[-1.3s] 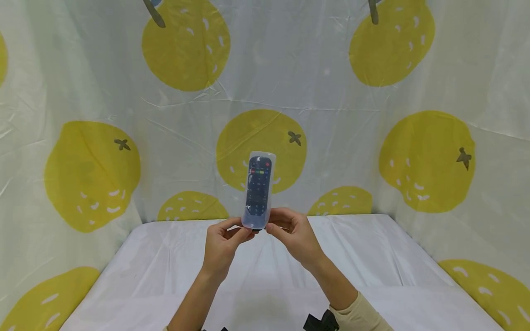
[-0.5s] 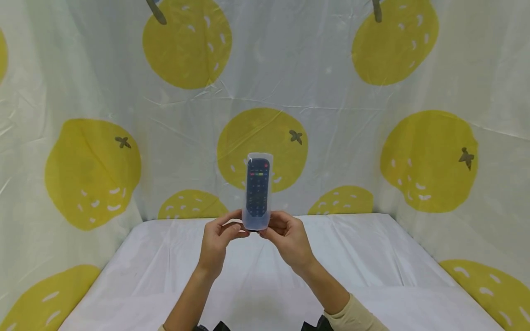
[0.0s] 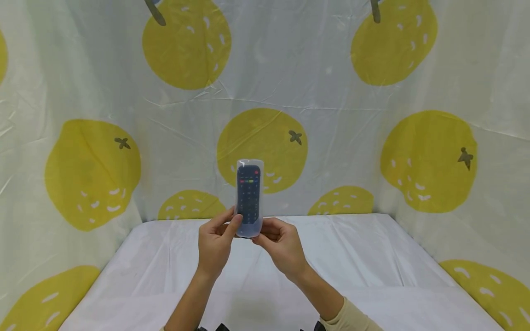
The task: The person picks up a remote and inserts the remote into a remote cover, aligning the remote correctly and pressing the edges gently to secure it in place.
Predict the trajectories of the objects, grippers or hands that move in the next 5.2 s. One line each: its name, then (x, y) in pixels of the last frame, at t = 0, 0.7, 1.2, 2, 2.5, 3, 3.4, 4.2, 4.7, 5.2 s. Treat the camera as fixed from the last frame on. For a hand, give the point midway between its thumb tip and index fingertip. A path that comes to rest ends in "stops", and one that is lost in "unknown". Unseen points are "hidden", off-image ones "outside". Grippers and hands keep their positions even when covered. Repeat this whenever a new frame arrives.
black remote control: (248, 200) (249, 199) (249, 200) (261, 206) (260, 207) (259, 207) (259, 207) (260, 206) (262, 209) (264, 210)
translucent remote cover: (249, 198) (248, 197) (248, 199) (261, 205) (260, 206) (259, 206) (259, 207) (260, 206) (263, 209) (264, 210)
left hand: (245, 214) (248, 216) (249, 216) (261, 221) (263, 226) (262, 227) (262, 227) (264, 229) stops
right hand: (257, 231) (259, 228) (268, 221) (275, 215) (275, 216) (275, 219) (275, 221) (274, 217) (270, 221) (271, 221)

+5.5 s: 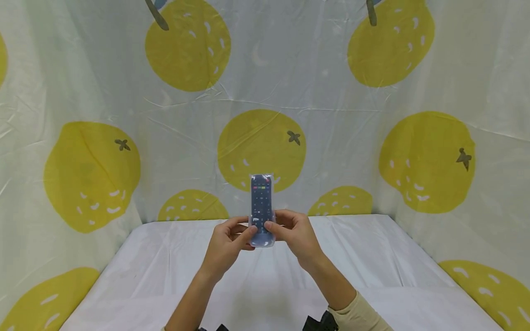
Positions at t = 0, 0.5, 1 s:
black remote control: (262, 211) (260, 216) (257, 222)
translucent remote cover: (262, 211) (260, 215) (257, 221)

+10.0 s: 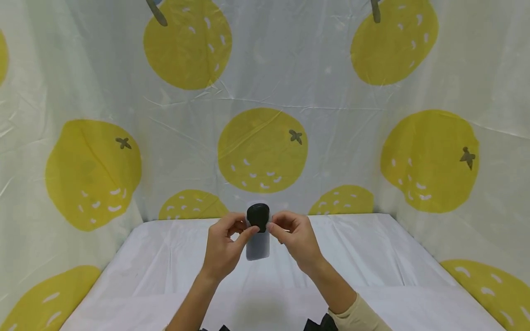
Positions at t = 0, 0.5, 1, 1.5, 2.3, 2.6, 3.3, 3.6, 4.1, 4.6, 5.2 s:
left hand: (261, 228) (261, 228) (251, 220) (249, 226) (247, 218) (257, 219) (258, 221) (260, 223) (264, 225) (263, 223) (261, 229)
right hand: (273, 228) (269, 227) (266, 229) (265, 231) (262, 232) (264, 229) (273, 222) (273, 227) (277, 223) (274, 221) (267, 230)

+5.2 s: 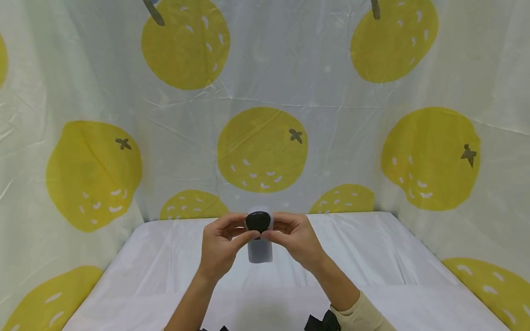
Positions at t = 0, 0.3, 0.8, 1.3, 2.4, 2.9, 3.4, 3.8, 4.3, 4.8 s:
translucent remote cover: (260, 238) (260, 235) (258, 233) (259, 231) (255, 233) (259, 231) (263, 228) (257, 230) (258, 234) (255, 225)
left hand: (260, 229) (251, 225) (250, 224) (247, 217) (257, 225) (263, 228) (264, 227) (256, 226) (258, 230) (248, 226)
right hand: (266, 230) (266, 233) (264, 230) (263, 228) (273, 224) (276, 224) (277, 221) (272, 225) (266, 233) (262, 232)

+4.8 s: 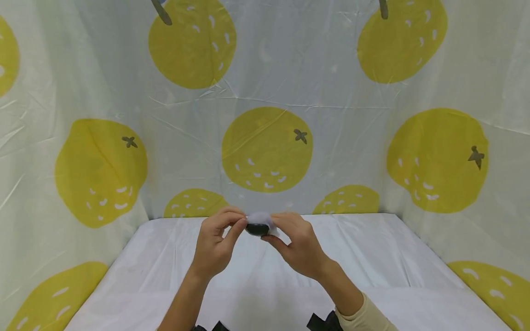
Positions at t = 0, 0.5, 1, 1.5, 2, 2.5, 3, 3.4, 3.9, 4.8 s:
translucent remote cover: (260, 224) (261, 225) (261, 233) (260, 228) (261, 225) (261, 225) (260, 235) (258, 236) (261, 234) (262, 230)
left hand: (253, 225) (251, 223) (261, 222) (261, 229) (268, 232) (265, 228) (267, 227) (261, 224) (251, 219) (248, 217)
right hand: (267, 232) (266, 227) (268, 228) (275, 227) (280, 226) (280, 224) (279, 220) (267, 225) stops

